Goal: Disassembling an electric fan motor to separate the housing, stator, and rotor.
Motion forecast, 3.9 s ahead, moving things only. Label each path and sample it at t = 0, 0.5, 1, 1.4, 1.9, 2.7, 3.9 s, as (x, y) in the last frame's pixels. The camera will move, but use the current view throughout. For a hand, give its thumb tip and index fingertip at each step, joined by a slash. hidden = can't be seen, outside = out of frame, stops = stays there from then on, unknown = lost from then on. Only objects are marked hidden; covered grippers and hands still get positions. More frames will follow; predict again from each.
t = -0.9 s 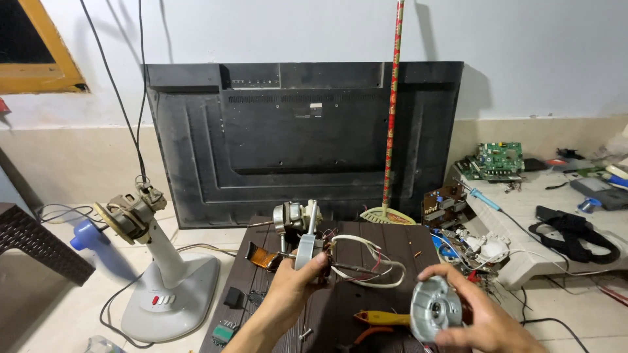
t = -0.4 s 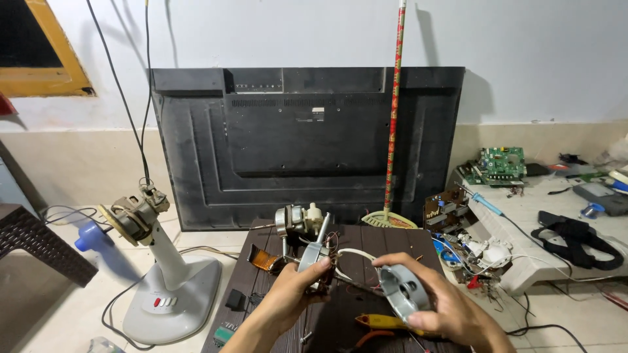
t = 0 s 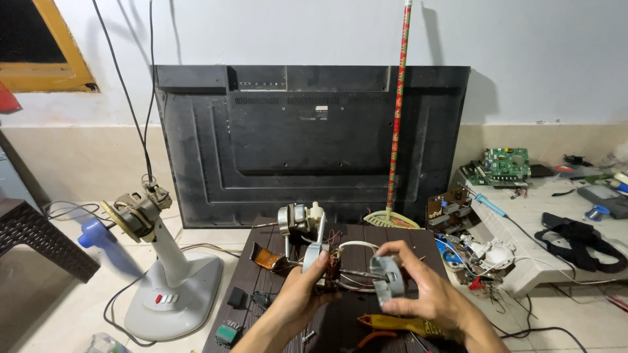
fan motor assembly with shaft and wires: (320, 263) (326, 267) (329, 271) (326, 273) stops
round silver motor housing cover: (387, 279) (386, 269) (380, 271) (366, 278) (354, 274) (349, 276) (347, 274)
left hand: (326, 253)/(339, 267) (339, 272)/(322, 262) (348, 281)/(331, 258) (343, 285)/(331, 257) (346, 291)/(330, 252) stops
right hand: (385, 306)/(377, 254) (391, 276)/(386, 248) (379, 287)/(373, 240) (375, 309)/(363, 252) (355, 303)/(357, 257) (351, 305)/(353, 261) (380, 280)/(375, 276)

